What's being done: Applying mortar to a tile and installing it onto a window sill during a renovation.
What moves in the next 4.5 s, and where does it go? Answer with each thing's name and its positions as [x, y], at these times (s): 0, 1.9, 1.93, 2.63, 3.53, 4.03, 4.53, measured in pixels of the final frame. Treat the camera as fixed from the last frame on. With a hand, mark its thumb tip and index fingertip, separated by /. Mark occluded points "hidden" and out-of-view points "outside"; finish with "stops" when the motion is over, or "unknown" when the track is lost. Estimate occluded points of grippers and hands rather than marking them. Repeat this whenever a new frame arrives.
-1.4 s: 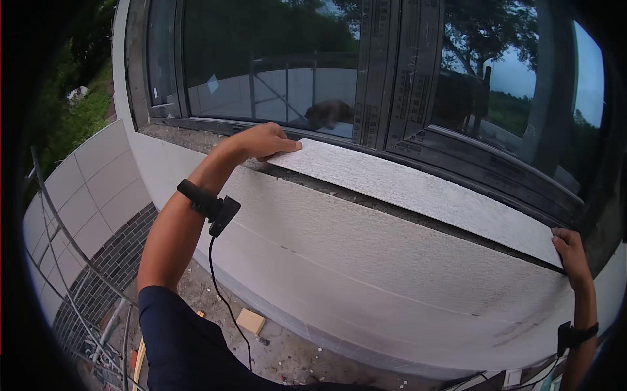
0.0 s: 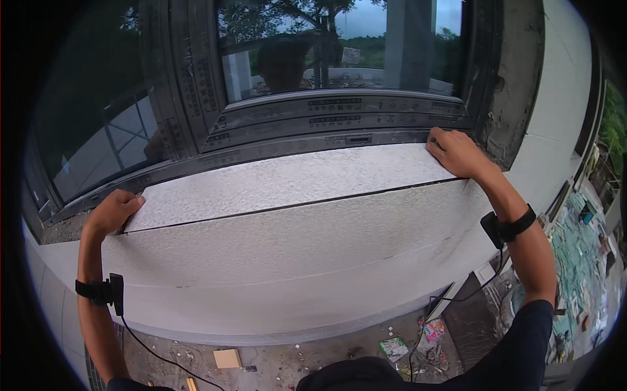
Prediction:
long white speckled tile: [289, 181] [247, 172] [253, 178] [511, 300] [586, 273] [521, 264] [517, 262]
left hand: [141, 200]/[134, 214] [117, 191]/[126, 200] [110, 197]/[121, 204] [360, 315]/[359, 319] [519, 307]/[523, 298] [518, 293]/[514, 290] [514, 285]/[510, 288]
right hand: [430, 144]/[435, 144] [476, 133]/[476, 129] [487, 133]/[485, 128] [588, 253]/[583, 258] unknown

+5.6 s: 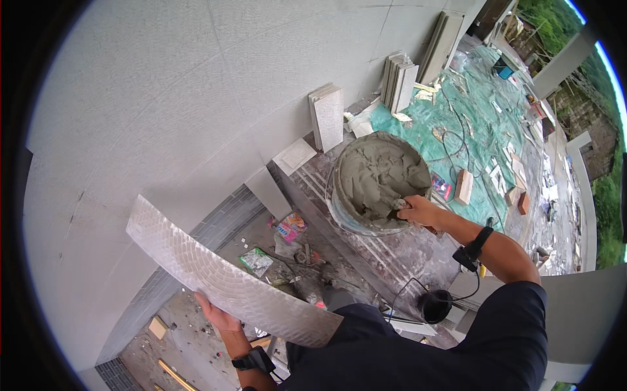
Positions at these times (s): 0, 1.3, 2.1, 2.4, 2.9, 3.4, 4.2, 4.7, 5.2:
long white speckled tile: [220, 282] [223, 292] [218, 312] [219, 312] [220, 312] [220, 312] [212, 314] [200, 316] [208, 313]
flat trowel with red handle: [394, 203] [233, 276] [410, 189] [396, 201] [401, 197] [402, 203] [289, 303] [329, 255] [297, 282]
left hand: [195, 294]/[204, 272] [198, 303]/[212, 277] [182, 324]/[186, 303] unknown
right hand: [398, 215]/[404, 215] [272, 321]/[261, 303] [426, 195]/[429, 184] [404, 211]/[408, 206] [417, 203]/[421, 192] [417, 220]/[419, 217] [318, 309]/[303, 308] [360, 288]/[351, 281] [316, 289]/[325, 282]

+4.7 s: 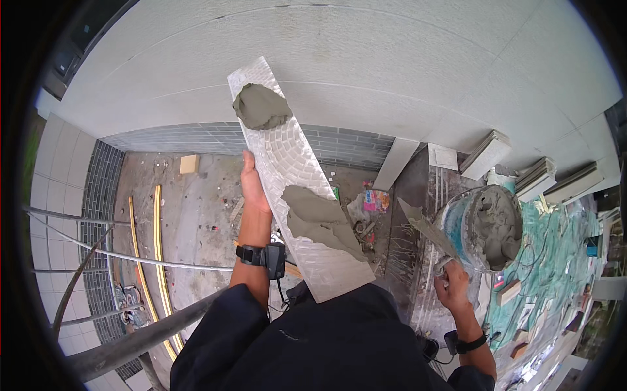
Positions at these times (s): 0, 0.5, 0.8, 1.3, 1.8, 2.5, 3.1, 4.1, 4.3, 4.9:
long white speckled tile: [297, 181] [314, 185] [313, 177] [327, 178] [315, 182] [282, 179] [280, 184] [309, 182] [309, 175] [313, 176]
flat trowel with red handle: [436, 237] [400, 233] [379, 146] [369, 86] [368, 213] [378, 262] [380, 241] [360, 201] [356, 146] [350, 109]
left hand: [248, 150]/[274, 136] [270, 158]/[304, 148] [276, 158]/[315, 155] [293, 167]/[331, 169] [281, 162]/[315, 159] [234, 162]/[256, 147] [235, 169]/[256, 152] [269, 172]/[302, 162] [272, 172]/[307, 164] [280, 179]/[313, 174]
right hand: [435, 278]/[438, 266] [423, 247]/[428, 249] [420, 180]/[432, 168] [397, 94]/[412, 99] [395, 210]/[409, 222] [403, 280]/[408, 279] [415, 264]/[423, 256] [391, 221]/[401, 215] [384, 172]/[394, 168] [368, 123]/[371, 134]

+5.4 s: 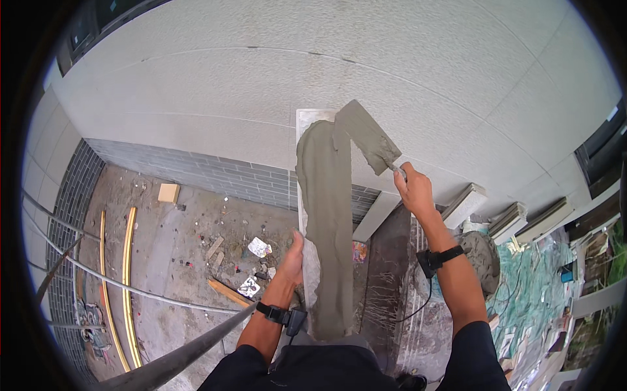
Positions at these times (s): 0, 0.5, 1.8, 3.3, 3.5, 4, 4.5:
long white speckled tile: [326, 223] [334, 230] [345, 241] [308, 219] [309, 222] [318, 225] [323, 225]
flat trowel with red handle: [377, 147] [383, 136] [323, 188] [361, 286] [365, 255] [348, 195] [337, 167]
left hand: [296, 230]/[324, 231] [304, 236]/[326, 237] [323, 239]/[325, 239] [285, 208]/[308, 207] [280, 210]/[305, 206] [287, 218]/[312, 215] [298, 222]/[321, 222]
right hand: [395, 174]/[402, 174] [399, 151]/[406, 160] [346, 193]/[357, 203] [389, 292]/[396, 289] [392, 273]/[400, 268] [374, 209]/[376, 212] [360, 166]/[368, 177]

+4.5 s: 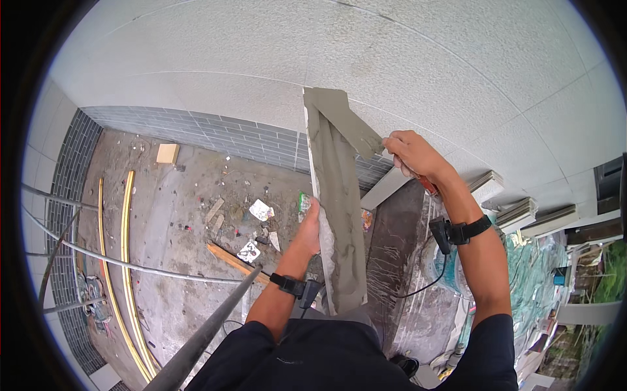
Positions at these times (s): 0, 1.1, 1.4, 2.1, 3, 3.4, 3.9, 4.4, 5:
long white speckled tile: [338, 200] [323, 197] [312, 194] [293, 188] [291, 190] [308, 191] [314, 201] [313, 197] [310, 203]
flat trowel with red handle: [362, 139] [367, 238] [371, 262] [392, 285] [414, 298] [415, 300] [384, 288] [357, 257] [401, 295]
left hand: [311, 196]/[335, 196] [299, 189]/[323, 188] [285, 184]/[310, 180] [256, 177]/[275, 165] [242, 181]/[265, 161] [267, 181]/[294, 153] [286, 192]/[315, 172] [303, 205]/[332, 190] [291, 195]/[313, 178]
right hand: [389, 141]/[396, 153] [392, 242]/[401, 254] [394, 273]/[401, 275] [413, 306]/[423, 299] [440, 318]/[439, 327] [439, 316]/[431, 326] [406, 300]/[399, 315] [387, 257]/[384, 276] [429, 304]/[426, 315]

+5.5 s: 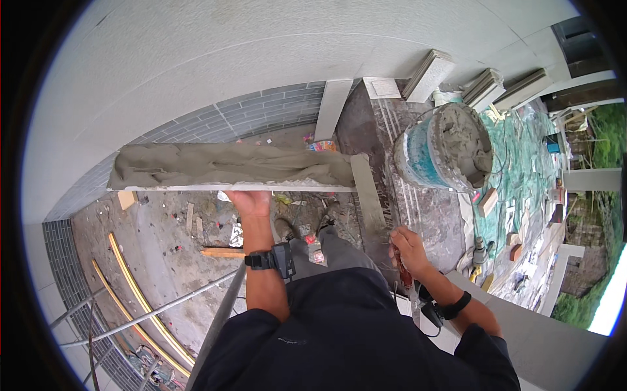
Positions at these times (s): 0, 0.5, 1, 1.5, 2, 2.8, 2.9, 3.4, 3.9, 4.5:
long white speckled tile: [240, 168] [239, 171] [234, 170] [241, 167] [261, 163] [256, 166] [256, 165] [248, 179] [252, 183] [262, 171]
flat trowel with red handle: [373, 217] [376, 213] [339, 207] [291, 208] [231, 222] [392, 207] [399, 205] [406, 177] [390, 185] [340, 138]
left hand: [215, 172]/[230, 145] [212, 175]/[228, 150] [222, 175]/[236, 154] [247, 174]/[259, 157] [262, 176]/[275, 158] [189, 181]/[211, 141] [186, 182]/[208, 142] [189, 186]/[212, 147] [204, 184]/[224, 158] [231, 176]/[259, 155]
right hand: [392, 234]/[392, 244] [401, 229]/[399, 239] [367, 222]/[366, 236] [324, 222]/[326, 239] [277, 235]/[285, 249] [412, 217]/[416, 231] [421, 220]/[424, 234] [428, 194]/[432, 201] [422, 192]/[430, 191] [370, 146]/[379, 146]

